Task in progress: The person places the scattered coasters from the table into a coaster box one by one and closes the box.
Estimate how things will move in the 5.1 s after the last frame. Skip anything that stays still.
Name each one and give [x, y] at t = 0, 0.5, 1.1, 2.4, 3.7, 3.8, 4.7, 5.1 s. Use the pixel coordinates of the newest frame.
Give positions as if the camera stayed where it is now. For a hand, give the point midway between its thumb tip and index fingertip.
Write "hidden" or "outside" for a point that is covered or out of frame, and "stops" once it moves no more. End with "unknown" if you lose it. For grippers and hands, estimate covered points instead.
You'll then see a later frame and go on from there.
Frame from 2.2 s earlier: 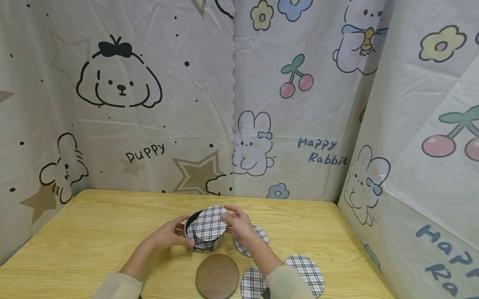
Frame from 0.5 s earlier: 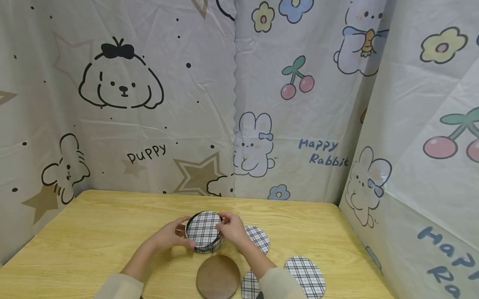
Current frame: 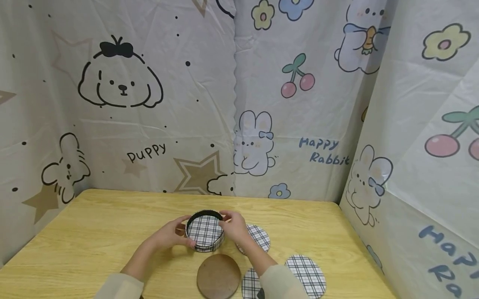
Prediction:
round plaid coaster: [307, 275] [307, 275] [307, 275] [306, 276] [305, 265] [303, 262] [280, 243] [270, 238]
right hand: [220, 215] [239, 217] [281, 238] [300, 259] [302, 245] [301, 243] [282, 225] [273, 222]

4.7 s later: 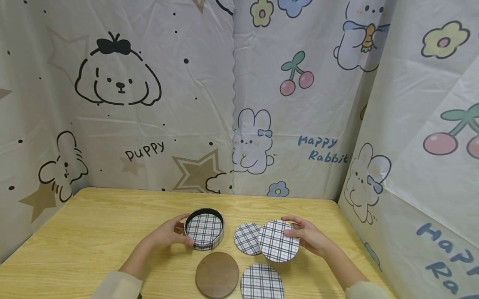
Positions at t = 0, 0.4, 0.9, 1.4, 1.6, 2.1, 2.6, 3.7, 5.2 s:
round plaid coaster: [278, 241] [268, 237] [253, 232] [240, 228] [235, 229] [228, 226] [218, 224] [204, 224] [203, 225]
right hand: [281, 224] [272, 220] [258, 216] [246, 213] [242, 213] [236, 211] [230, 209] [218, 210] [216, 215]

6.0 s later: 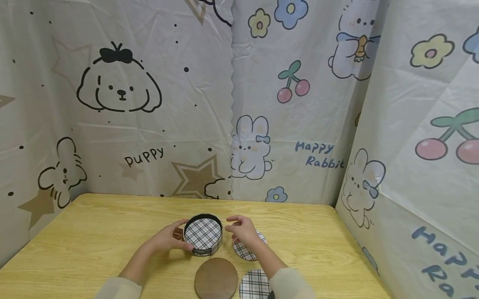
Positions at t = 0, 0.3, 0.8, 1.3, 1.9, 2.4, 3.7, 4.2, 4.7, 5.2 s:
round plaid coaster: [247, 248] [247, 248] [247, 248] [247, 248] [249, 242] [248, 242] [246, 232] [239, 228] [225, 225] [213, 226]
right hand: [226, 221] [237, 221] [252, 224] [259, 231] [257, 235] [256, 232] [255, 219] [248, 214] [236, 212] [223, 213]

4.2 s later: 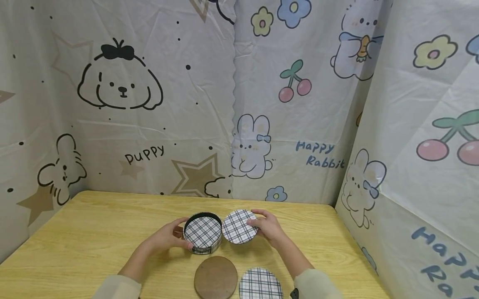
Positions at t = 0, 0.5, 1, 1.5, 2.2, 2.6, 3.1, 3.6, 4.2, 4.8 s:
round plaid coaster: [240, 227] [226, 224] [214, 225] [202, 227] stops
right hand: [248, 213] [236, 211] [224, 212] [215, 213] [215, 216] [215, 217] [219, 217] [230, 226] [245, 249] [258, 267]

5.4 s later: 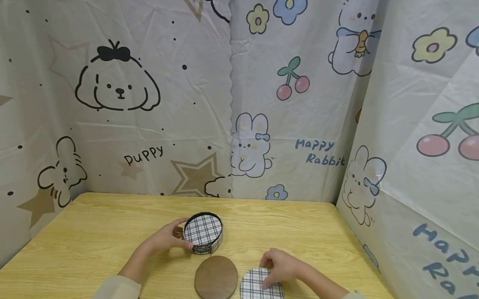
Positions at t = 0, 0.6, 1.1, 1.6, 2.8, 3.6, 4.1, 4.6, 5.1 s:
round plaid coaster: [262, 286] [267, 276] [255, 247] [231, 230] [200, 228] stops
right hand: [261, 273] [269, 256] [265, 231] [246, 217] [217, 222] [216, 223] [214, 224] [219, 229] [221, 249]

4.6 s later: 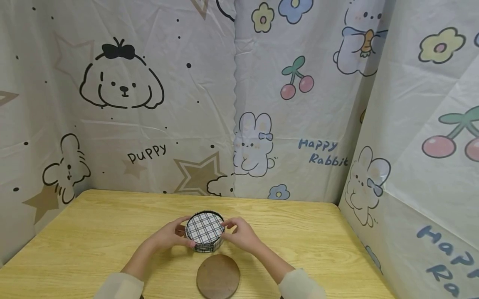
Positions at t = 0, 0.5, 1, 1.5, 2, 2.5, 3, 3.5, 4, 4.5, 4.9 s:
round brown wooden lid: [218, 277] [218, 277] [218, 277] [215, 277] [215, 278] [216, 278] [219, 262] [220, 247] [211, 233] [204, 225] [203, 226]
right hand: [221, 228] [223, 247] [213, 265] [204, 273] [204, 275] [206, 276] [209, 260] [210, 244] [202, 229] [196, 222] [195, 222]

